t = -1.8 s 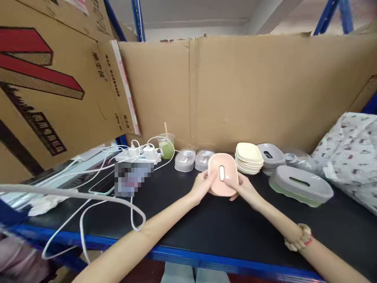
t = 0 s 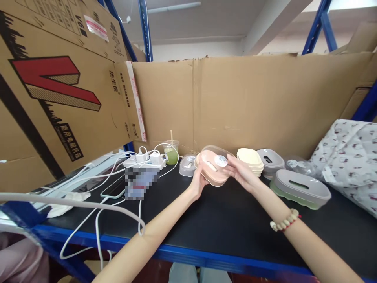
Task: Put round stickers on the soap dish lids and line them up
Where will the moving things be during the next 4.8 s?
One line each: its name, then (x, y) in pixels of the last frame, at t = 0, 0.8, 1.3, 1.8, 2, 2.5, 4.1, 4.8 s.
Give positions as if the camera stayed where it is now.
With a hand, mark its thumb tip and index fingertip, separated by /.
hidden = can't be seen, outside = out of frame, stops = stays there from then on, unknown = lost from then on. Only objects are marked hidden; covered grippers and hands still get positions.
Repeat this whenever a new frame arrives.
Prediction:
pink soap dish: (212, 168) (219, 177) (218, 177) (221, 179) (219, 179) (216, 180) (216, 176) (224, 171)
clear lid with round sticker: (215, 163) (219, 176) (218, 178) (222, 182) (220, 184) (219, 182) (216, 174) (224, 167)
left hand: (203, 161)/(211, 161) (214, 170)/(219, 169) (213, 165)/(211, 163) (221, 171)/(217, 163) (220, 171)/(215, 164) (202, 163)/(212, 168) (203, 159)/(210, 162) (208, 180)/(209, 168)
right hand: (225, 156)/(226, 158) (218, 171)/(214, 170) (215, 178)/(214, 171) (221, 171)/(217, 166) (219, 173)/(217, 166) (213, 184)/(220, 164) (218, 170)/(215, 174) (224, 173)/(225, 173)

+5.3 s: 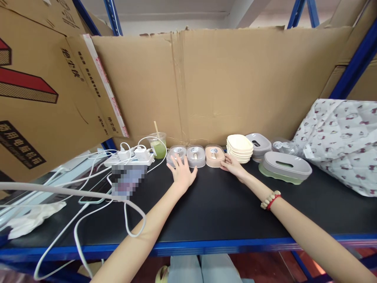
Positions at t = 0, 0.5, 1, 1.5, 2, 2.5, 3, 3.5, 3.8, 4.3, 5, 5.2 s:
cream soap dish base: (240, 142) (239, 143) (239, 142) (214, 143) (204, 163) (211, 172) (213, 165) (211, 166) (212, 169) (212, 176) (213, 165) hidden
grey slotted soap dish: (286, 165) (286, 165) (286, 165) (286, 165) (286, 165) (282, 164) (245, 135) (210, 166) (211, 169) (212, 178) (214, 165) (211, 163)
clear lid with round sticker: hidden hidden hidden hidden hidden hidden hidden hidden hidden hidden (261, 125) (209, 158)
left hand: (194, 168)/(183, 157) (201, 166)/(197, 157) (209, 170)/(210, 165) (203, 154)/(204, 154) (197, 159)/(200, 158) (203, 168)/(203, 165) (208, 158)/(203, 157) (207, 156)/(203, 155) (212, 157)/(205, 160) (208, 157)/(208, 161) (205, 157)/(204, 156) (204, 152)/(201, 153)
right hand: (218, 162)/(218, 154) (231, 152)/(226, 148) (235, 152)/(232, 149) (219, 159)/(216, 157) (249, 165)/(256, 143) (282, 175)/(277, 151) (237, 145)/(249, 130) (215, 162)/(215, 152) (213, 162)/(211, 164) (258, 140)/(255, 137) (264, 132)/(267, 129) (222, 153)/(218, 149)

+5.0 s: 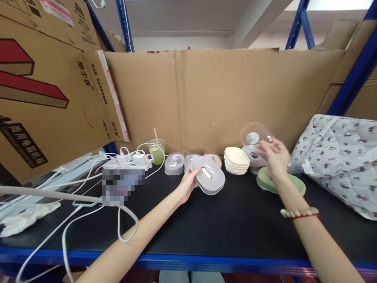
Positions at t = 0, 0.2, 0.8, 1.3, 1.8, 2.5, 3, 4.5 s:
grey slotted soap dish: (209, 175) (206, 173) (201, 170) (206, 177) (209, 177) (206, 177) (209, 162) (217, 155)
clear lid with round sticker: (257, 138) (204, 167) (202, 168) (208, 177) (211, 174) (206, 174) (209, 160) (216, 152)
left hand: (200, 166)/(200, 165) (199, 161)/(197, 162) (200, 164)/(194, 160) (202, 165)/(204, 164) (200, 165)/(210, 166) (200, 168)/(205, 170) (208, 166)/(204, 166) (216, 180)/(216, 182)
right hand: (259, 145)/(263, 141) (217, 163)/(214, 159) (214, 167)/(214, 168) (203, 193)/(207, 160) (208, 174)/(215, 162) (209, 171)/(205, 171) (213, 168)/(210, 163) (254, 168)/(252, 161)

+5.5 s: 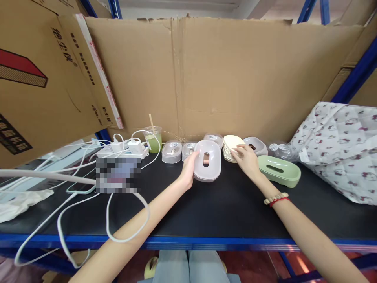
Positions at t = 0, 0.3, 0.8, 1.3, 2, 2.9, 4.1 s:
grey slotted soap dish: (207, 160) (203, 154) (202, 152) (208, 164) (218, 173) (212, 166) (214, 162)
cream soap dish base: (234, 143) (235, 135) (203, 153) (207, 163) (216, 171) hidden hidden
clear lid with round sticker: hidden hidden hidden hidden (275, 130) (213, 164) (215, 159)
cream soap dish base: hidden (235, 139) (237, 146) stops
left hand: (199, 152)/(205, 154) (191, 148)/(200, 148) (203, 151)/(201, 148) (205, 154)/(206, 155) (211, 158)/(216, 160) (216, 159)/(208, 153) (211, 154)/(208, 156)
right hand: (232, 151)/(231, 151) (234, 148)/(232, 148) (221, 157)/(227, 144) (225, 150)/(224, 147) (267, 139)/(275, 140) (211, 171)/(213, 160) (217, 160)/(216, 156)

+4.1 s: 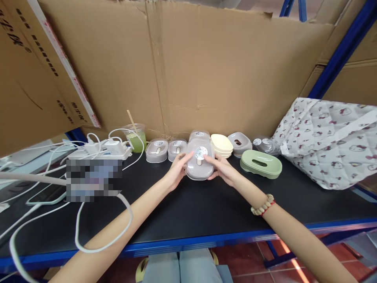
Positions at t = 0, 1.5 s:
grey slotted soap dish: (199, 160) (174, 140)
clear lid with round sticker: (200, 156) (174, 134)
left hand: (195, 152)/(193, 153) (173, 131)/(175, 136)
right hand: (202, 157)/(201, 154) (233, 137)/(227, 137)

